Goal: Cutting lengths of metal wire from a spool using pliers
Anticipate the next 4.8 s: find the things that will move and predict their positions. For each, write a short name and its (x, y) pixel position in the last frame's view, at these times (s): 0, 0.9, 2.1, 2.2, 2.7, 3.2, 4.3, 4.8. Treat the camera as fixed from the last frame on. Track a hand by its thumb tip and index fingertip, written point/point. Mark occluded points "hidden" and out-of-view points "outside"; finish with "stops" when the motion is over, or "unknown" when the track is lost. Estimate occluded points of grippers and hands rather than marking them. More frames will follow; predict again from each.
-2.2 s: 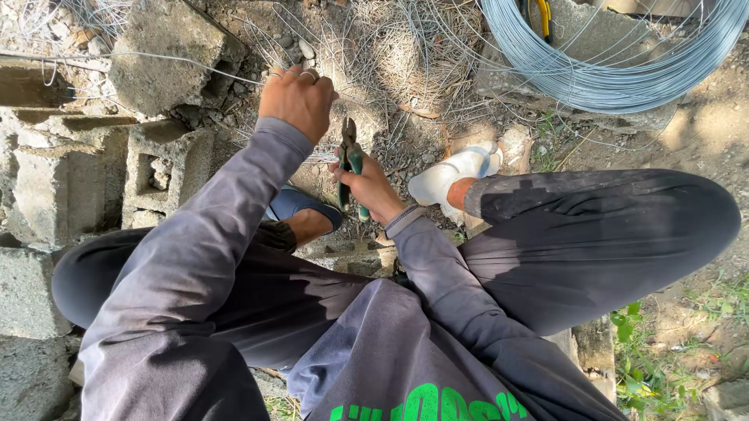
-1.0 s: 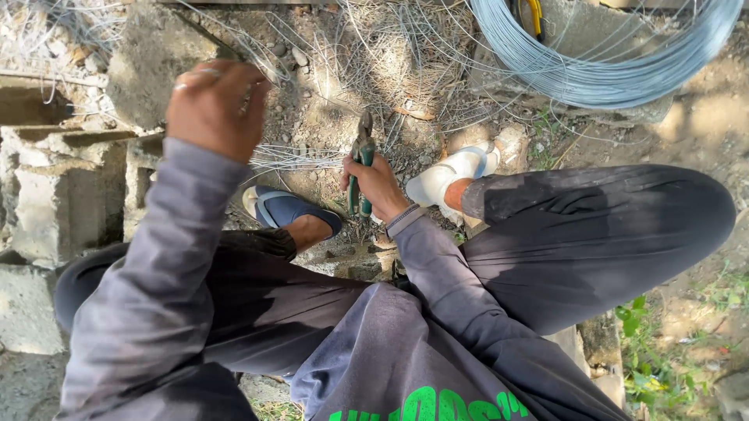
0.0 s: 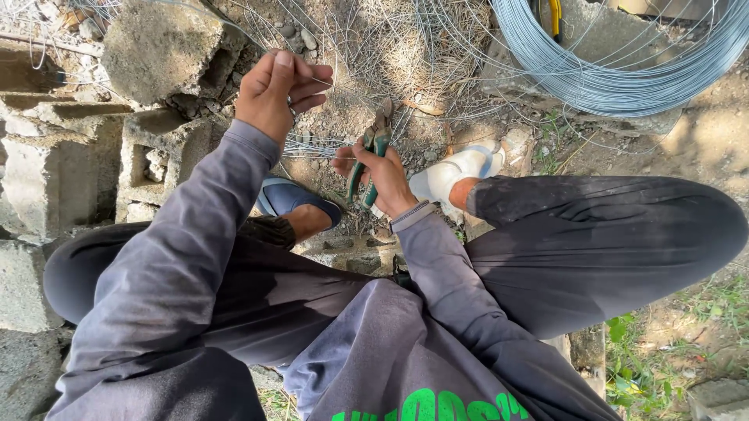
short length of metal wire: (263, 49) (268, 55) (263, 51) (263, 51) (268, 55) stops
left hand: (284, 54)/(300, 75) (278, 56)/(315, 86) (265, 50)/(306, 80) (267, 53)/(308, 82) (274, 54)/(309, 85) (281, 56)/(317, 88) (279, 57)/(319, 91) (274, 56)/(314, 89)
right hand: (358, 146)/(355, 146) (365, 139)/(359, 140) (360, 152)/(359, 143) (361, 152)/(360, 142) (357, 157)/(352, 149) (350, 155)/(358, 159) (362, 148)/(369, 157) (361, 153)/(367, 161)

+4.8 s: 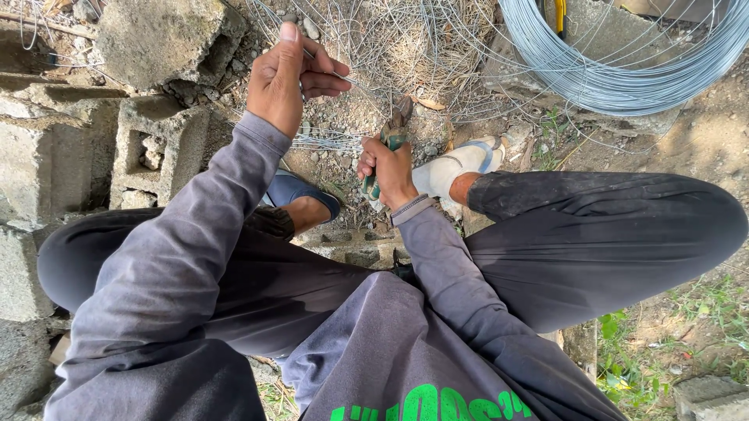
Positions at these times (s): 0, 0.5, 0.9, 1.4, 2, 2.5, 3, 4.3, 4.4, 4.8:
green-handled pliers: (391, 140) (388, 140) (388, 139) (400, 136) (397, 133) (387, 132) (387, 113) (483, 138) (485, 140) (504, 147)
short length of metal wire: (283, 32) (277, 28) (251, 13) (282, 103) (292, 130) hidden hidden hidden hidden hidden
loose wire strand from coil: hidden hidden hidden hidden hidden hidden (480, 90) (457, 127) (453, 132) (449, 147)
left hand: (285, 30)/(323, 70) (277, 27)/(317, 64) (245, 11)/(290, 55) (279, 95)/(296, 102) (292, 130)/(308, 136) (316, 17)/(321, 19) (479, 107)/(486, 107) outside (349, 5)/outside (350, 38)/(361, 39)
right hand: (365, 141)/(371, 149) (360, 145)/(368, 153) (361, 146)/(373, 151) (373, 137)/(384, 152) (368, 133)/(378, 147) (360, 137)/(368, 145) (369, 127)/(371, 132) (490, 116)/(484, 120) (491, 119)/(490, 120) (506, 124)/(509, 129)

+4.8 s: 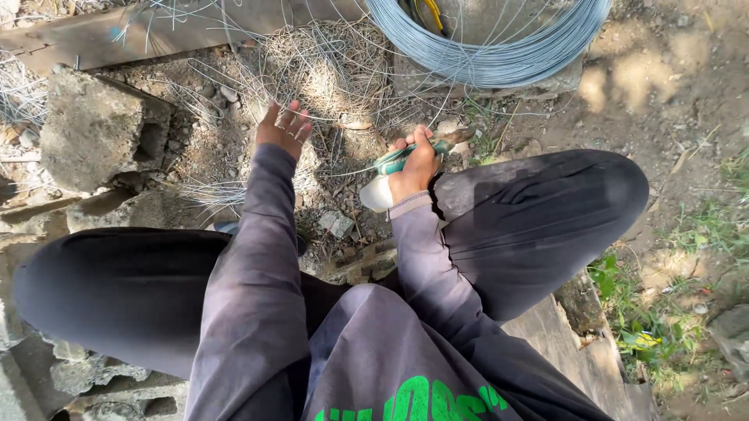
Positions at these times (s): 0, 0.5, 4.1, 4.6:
green-handled pliers: (428, 149) (379, 129) outside (197, 57)
loose wire strand from coil: (380, 165) (340, 150) hidden (114, 84)
left hand: (267, 103)/(278, 100) (337, 159)/(337, 149) outside outside
right hand: (422, 128)/(426, 132) (359, 118)/(370, 95) outside (232, 64)/outside

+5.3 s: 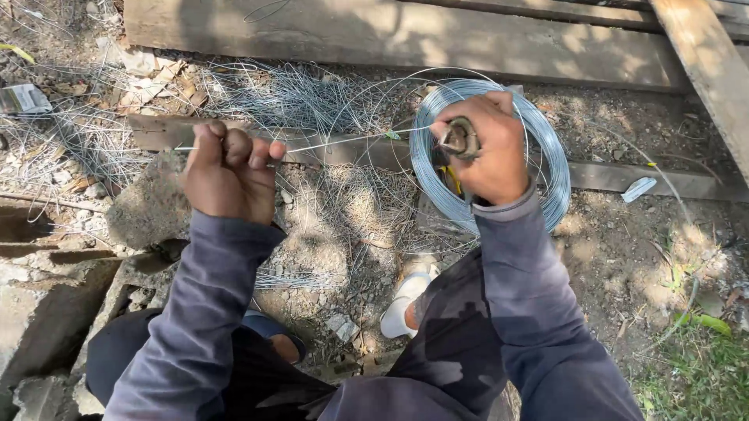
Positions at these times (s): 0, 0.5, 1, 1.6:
green-handled pliers: (460, 139) (464, 117) (381, 145) (400, 116)
loose wire strand from coil: (328, 145) (321, 122) (274, 142) (272, 122)
left hand: (192, 130)/(212, 133) (172, 111)/(225, 93) (166, 121)/(212, 147) (156, 110)/(219, 120)
right hand: (434, 129)/(437, 129) (446, 120)/(446, 110) (375, 152)/(359, 131) (392, 118)/(384, 113)

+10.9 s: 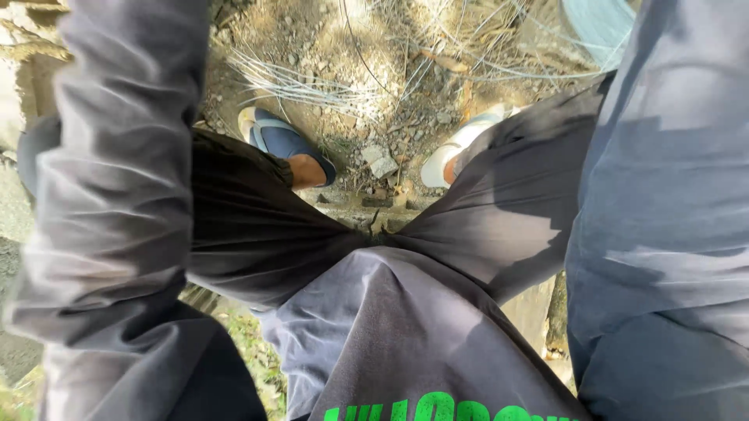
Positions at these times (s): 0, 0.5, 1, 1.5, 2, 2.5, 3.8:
green-handled pliers: hidden hidden hidden outside outside (427, 84) (446, 25)
loose wire strand from coil: hidden outside (196, 12) outside outside outside (297, 17)

